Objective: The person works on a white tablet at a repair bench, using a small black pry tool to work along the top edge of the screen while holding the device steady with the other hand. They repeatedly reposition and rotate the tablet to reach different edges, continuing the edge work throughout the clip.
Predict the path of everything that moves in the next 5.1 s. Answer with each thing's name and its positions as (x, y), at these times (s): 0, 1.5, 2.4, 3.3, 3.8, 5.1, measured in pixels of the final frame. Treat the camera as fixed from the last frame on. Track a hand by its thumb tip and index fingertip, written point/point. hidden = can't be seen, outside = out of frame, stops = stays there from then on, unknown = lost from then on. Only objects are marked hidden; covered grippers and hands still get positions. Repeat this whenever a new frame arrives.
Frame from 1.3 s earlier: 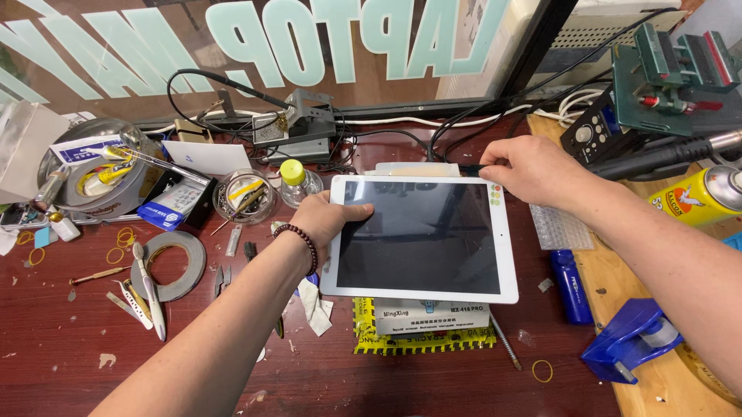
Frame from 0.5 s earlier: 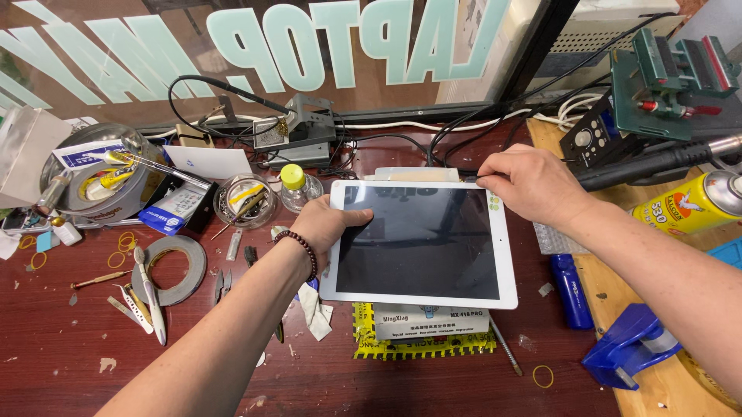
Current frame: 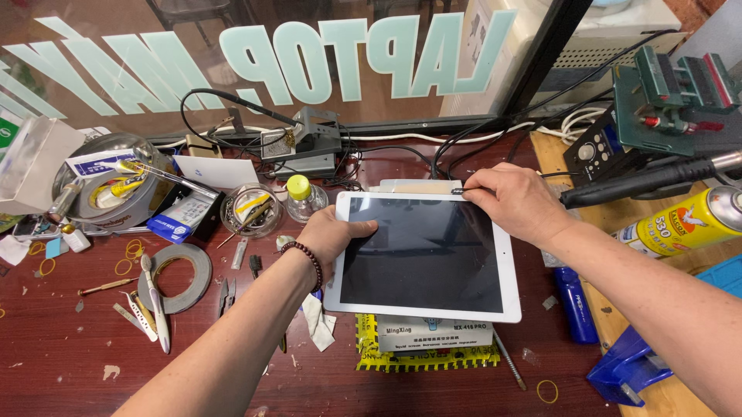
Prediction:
small black pry blade: (458, 191) (442, 186) (400, 186) (469, 191) (476, 193) (467, 195)
left hand: (376, 223)/(371, 216) (366, 220)/(361, 215) (370, 221)/(365, 214) (372, 222)/(367, 217) (373, 224)/(369, 218) (403, 265)/(360, 208)
right hand: (468, 193)/(469, 186) (452, 189)/(455, 184) (413, 190)/(415, 186) (483, 194)/(483, 189) (491, 198)/(493, 195) (478, 196)/(484, 195)

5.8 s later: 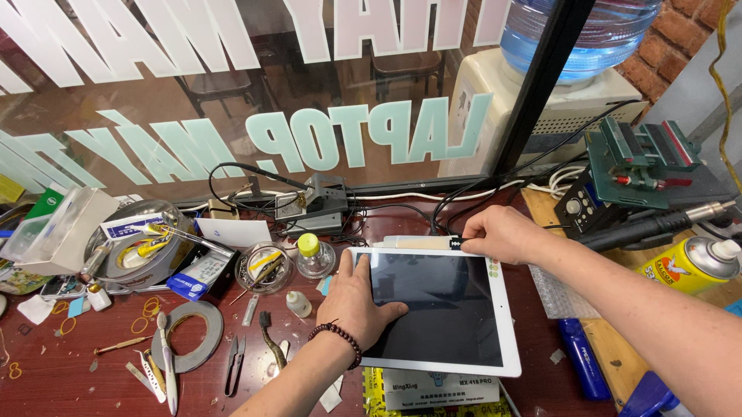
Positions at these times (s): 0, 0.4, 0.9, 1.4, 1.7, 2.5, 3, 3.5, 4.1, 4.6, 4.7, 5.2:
white tablet: (427, 309) (422, 306) (420, 304) (413, 302) stops
small black pry blade: (457, 242) (454, 245) (436, 241) (428, 243) (401, 240) (405, 212) (428, 244) (424, 251) stops
left hand: (404, 314)/(364, 257) (400, 311)/(361, 254) (399, 309)/(358, 257) (395, 308)/(354, 254) (397, 307)/(355, 249) (355, 273)/(336, 246) (388, 243)/(389, 243) (357, 194)/(351, 211) (383, 241)/(388, 235) (352, 209)/(350, 222) (371, 228)/(368, 235) (390, 237)/(389, 239)
right hand: (464, 249)/(468, 247) (463, 249)/(468, 246) (442, 245)/(445, 241) (433, 244)/(439, 242) (406, 242)/(411, 240) (407, 215)/(413, 211) (428, 248)/(437, 247) (425, 255)/(432, 251) stops

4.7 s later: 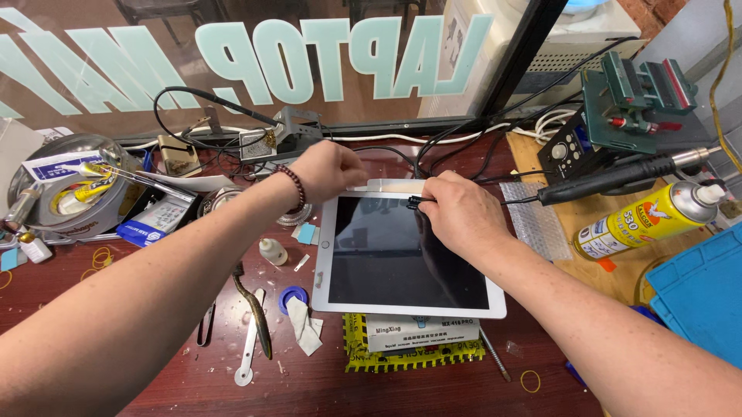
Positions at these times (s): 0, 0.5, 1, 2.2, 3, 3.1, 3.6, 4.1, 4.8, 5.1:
small black pry blade: (416, 202) (416, 203) (416, 202) (416, 202) (416, 201) (416, 203) (422, 212) (414, 229) stops
thin adhesive strand: hidden hidden hidden hidden (332, 133) (332, 130) hidden hidden (420, 159) (419, 160)
left hand: (361, 173)/(356, 181) (381, 184)/(379, 185) (377, 180)/(376, 181) (384, 154)/(380, 158) (319, 73)/(323, 83) (317, 68)/(324, 79) (356, 39)/(368, 48) (361, 49)/(370, 56) (406, 153)/(415, 146) (421, 172)/(422, 152)
right hand: (421, 206)/(428, 200) (421, 207)/(429, 201) (422, 207)/(429, 200) (423, 206)/(426, 199) (423, 206)/(428, 198) (424, 206)/(427, 199) (425, 225)/(435, 209) (414, 181)/(412, 176) (425, 152)/(425, 155) (420, 158)/(424, 160)

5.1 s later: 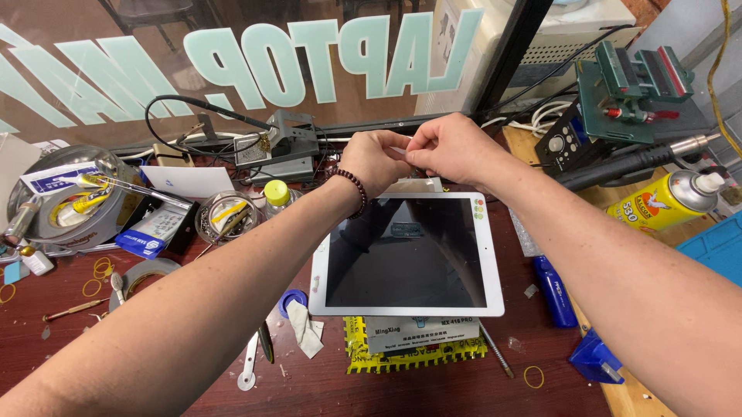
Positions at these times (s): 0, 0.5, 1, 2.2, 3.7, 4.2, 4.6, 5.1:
thin adhesive strand: (408, 160) (408, 162) (417, 161) (418, 157) (424, 149) (421, 169) (432, 163) (432, 144)
left hand: (411, 171)/(411, 152) (402, 153)/(399, 136) (418, 164)/(412, 158) (412, 147)/(408, 138) (429, 180)/(429, 172) (421, 154)/(418, 156) (420, 154)/(414, 156) (435, 162)/(431, 166)
right hand: (409, 158)/(412, 160) (412, 180)/(411, 177) (422, 167)/(426, 162) (428, 170)/(427, 169) (435, 169)/(436, 166) (431, 192)/(428, 186) (444, 165)/(444, 164) (445, 148)/(436, 143)

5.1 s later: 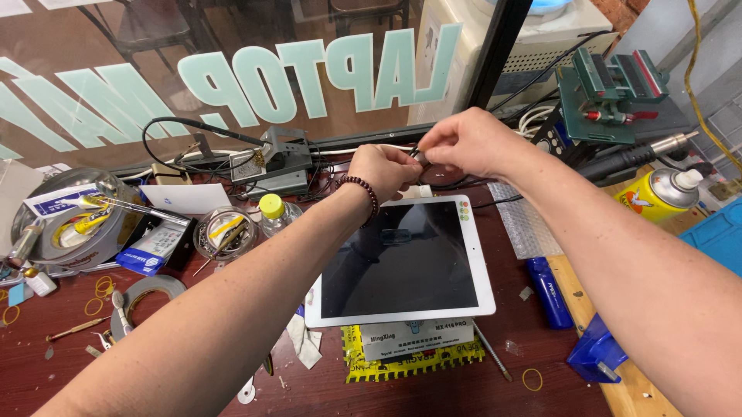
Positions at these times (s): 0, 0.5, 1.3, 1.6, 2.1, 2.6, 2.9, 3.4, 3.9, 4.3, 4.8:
thin adhesive strand: (415, 153) (413, 181) (414, 190) (416, 188) (411, 187) (424, 184) (426, 191) (446, 179) (473, 158) (496, 148) (477, 139)
left hand: (419, 170)/(415, 174) (407, 158)/(405, 162) (403, 198)/(406, 196) (404, 193)/(404, 191) (399, 189)/(396, 186) (408, 195)/(412, 193) (413, 201)/(417, 199) (412, 204)/(416, 201) (411, 203)/(416, 203) (412, 201)/(416, 200) (426, 161)/(429, 169)
right hand: (427, 156)/(419, 152) (425, 192)/(424, 189) (427, 193)/(424, 193) (429, 187)/(429, 189) (424, 196)/(426, 194) (433, 179)/(436, 183) (440, 171)/(443, 175) (469, 146)/(466, 153) (514, 128)/(509, 135) (571, 105)/(565, 112) (536, 124)/(529, 110)

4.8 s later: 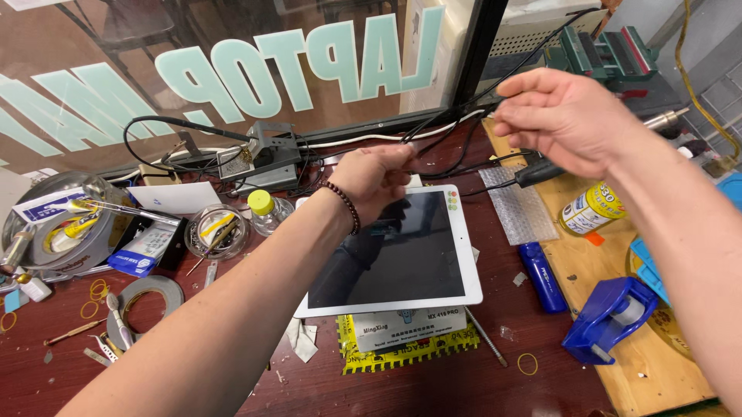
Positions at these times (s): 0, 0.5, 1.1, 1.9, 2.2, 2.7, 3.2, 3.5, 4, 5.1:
small black pry blade: hidden hidden hidden (387, 221) (385, 224) (385, 225) (386, 230) (383, 227) (341, 182) (333, 191)
thin adhesive strand: (458, 125) (384, 170) (247, 259) hidden hidden hidden hidden hidden hidden hidden
left hand: (408, 150)/(412, 158) (376, 165)/(385, 170) (281, 276)/(275, 271) (307, 190)/(308, 185) (338, 188)/(336, 187) (344, 191)/(341, 192) (279, 154)/(283, 167) (287, 206)/(293, 207) (323, 218)/(324, 217) (318, 218)/(321, 215)
right hand: (516, 107)/(509, 92) (387, 165)/(369, 136) (369, 203)/(362, 195) (376, 236)/(375, 215) (382, 241)/(378, 215) (381, 243)/(378, 216) (384, 238)/(381, 226) (385, 234)/(387, 216) (340, 183)/(343, 176) (328, 191)/(328, 188)

